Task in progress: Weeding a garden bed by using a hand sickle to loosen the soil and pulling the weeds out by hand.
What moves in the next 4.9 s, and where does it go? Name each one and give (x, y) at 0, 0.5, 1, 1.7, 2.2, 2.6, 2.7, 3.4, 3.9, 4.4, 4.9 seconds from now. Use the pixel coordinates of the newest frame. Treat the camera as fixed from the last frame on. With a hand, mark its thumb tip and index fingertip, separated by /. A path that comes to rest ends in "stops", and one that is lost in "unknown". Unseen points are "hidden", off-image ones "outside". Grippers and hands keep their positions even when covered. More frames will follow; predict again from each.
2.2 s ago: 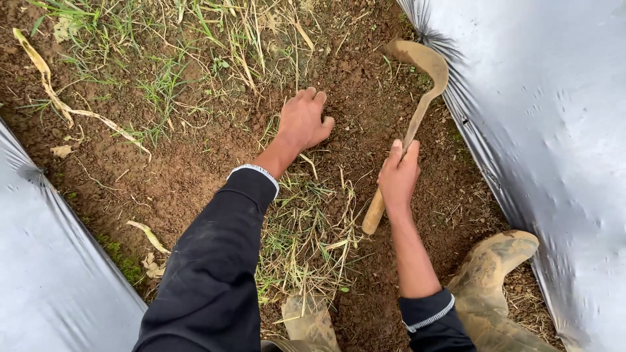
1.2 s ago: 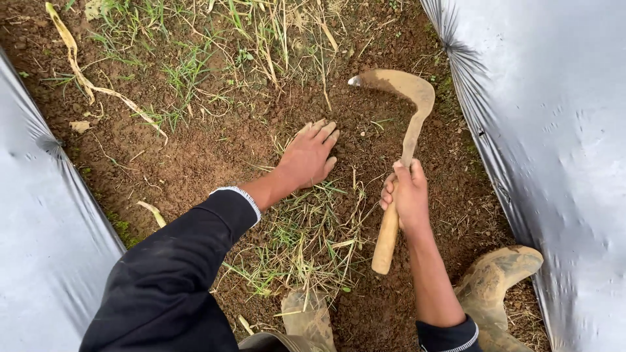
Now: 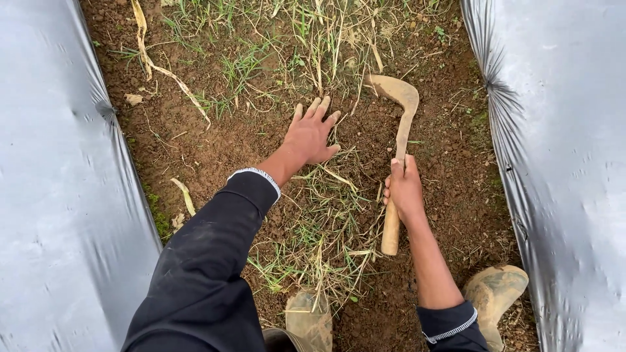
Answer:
hand sickle with wooden handle: (401, 153) (393, 147) (384, 138) (373, 175) (433, 149) (419, 136) (414, 130) (406, 133) (401, 128) (392, 152) (422, 171)
left hand: (340, 148)/(337, 116) (340, 149)/(338, 115) (344, 145)/(338, 116) (347, 114)/(338, 81) (322, 145)/(343, 142) (354, 147)/(358, 123) (352, 154)/(355, 138) (353, 138)/(354, 115) (352, 140)/(353, 115) (350, 139)/(349, 107) (345, 130)/(345, 115)
right hand: (396, 164)/(396, 159) (388, 155)/(390, 149) (380, 141)/(381, 136) (368, 184)/(366, 175) (422, 161)/(420, 155) (409, 145)/(406, 139) (405, 140)/(403, 135) (400, 140)/(398, 137) (394, 136)/(395, 132) (384, 161)/(391, 155) (412, 183)/(411, 175)

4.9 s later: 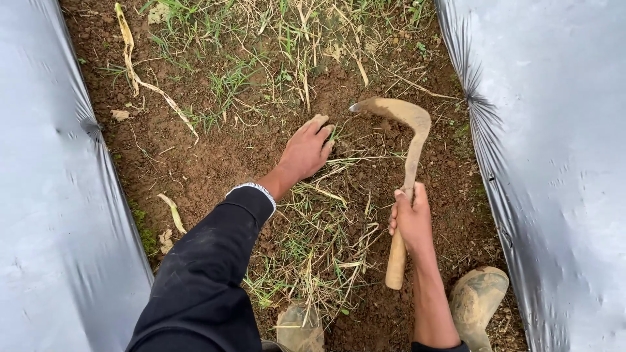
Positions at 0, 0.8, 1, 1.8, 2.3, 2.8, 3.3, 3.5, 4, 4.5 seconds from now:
hand sickle with wooden handle: (409, 182) (389, 172) (385, 154) (362, 144) (361, 145) (349, 142) (355, 143) (349, 135) (342, 132) (337, 134)
left hand: (333, 142)/(333, 127) (322, 149)/(309, 123) (327, 175)/(330, 160) (304, 154)/(286, 121) (299, 154)/(286, 120) (298, 156)/(286, 121) stops
right hand: (400, 194)/(399, 186) (384, 188)/(383, 177) (377, 165)/(375, 159) (355, 156)/(354, 155) (356, 155)/(355, 153) (345, 154)/(346, 147) (353, 155)/(353, 147) (343, 147)/(348, 138) (337, 143)/(342, 134) (332, 145)/(341, 135)

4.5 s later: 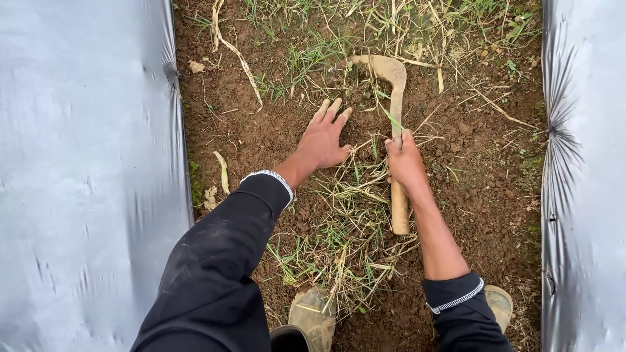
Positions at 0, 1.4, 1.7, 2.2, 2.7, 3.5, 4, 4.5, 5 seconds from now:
hand sickle with wooden handle: (397, 134) (471, 147) (459, 152) (478, 133) (457, 140) (415, 184) (419, 157) (397, 144) (401, 157)
left hand: (350, 148)/(350, 111) (348, 154)/(354, 146) (387, 107)/(370, 79) (369, 97)/(364, 95) (351, 104)/(355, 99) (351, 120)/(347, 101) (329, 143)/(334, 117) (324, 149)/(323, 120) (324, 142)/(321, 112)
right hand: (390, 143)/(400, 136) (455, 164)/(458, 155) (444, 167)/(447, 160) (452, 150)/(458, 142) (427, 154)/(435, 150) (407, 197)/(406, 192) (408, 170)/(409, 165) (390, 159)/(400, 145) (395, 172)/(401, 162)

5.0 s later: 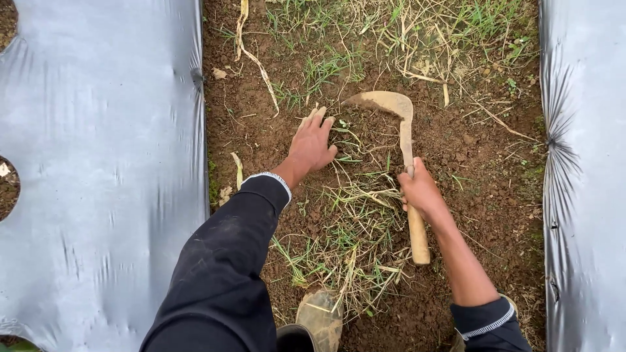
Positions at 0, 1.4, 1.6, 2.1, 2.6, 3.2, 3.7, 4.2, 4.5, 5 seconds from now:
hand sickle with wooden handle: (408, 163) (401, 158) (407, 170) (410, 183) (449, 169) (419, 171) (418, 195) (500, 127) (488, 129) (423, 204)
left hand: (335, 147)/(333, 119) (330, 140)/(332, 120) (327, 140)/(329, 120) (324, 141)/(326, 121) (346, 151)/(349, 136) (342, 148)/(344, 136) (343, 142)/(343, 129) (340, 182)/(357, 171) (336, 218)/(344, 212) (370, 296)/(331, 235)
right hand: (403, 177)/(408, 169) (394, 170)/(401, 163) (400, 185)/(413, 171) (407, 201)/(407, 197) (444, 192)/(440, 184) (416, 191)/(417, 176) (420, 217)/(419, 196) (502, 146)/(507, 147) (480, 147)/(481, 142) (434, 224)/(421, 208)

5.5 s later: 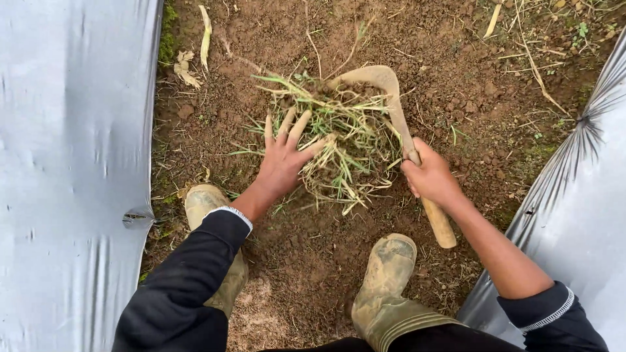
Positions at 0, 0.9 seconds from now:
hand sickle with wooden handle: (407, 142) (496, 83)
pile of pulled weeds: (335, 132) (366, 103)
left hand: (292, 155)/(333, 139) (407, 22)/outside
right hand: (409, 165)/(404, 160) (474, 111)/(480, 108)

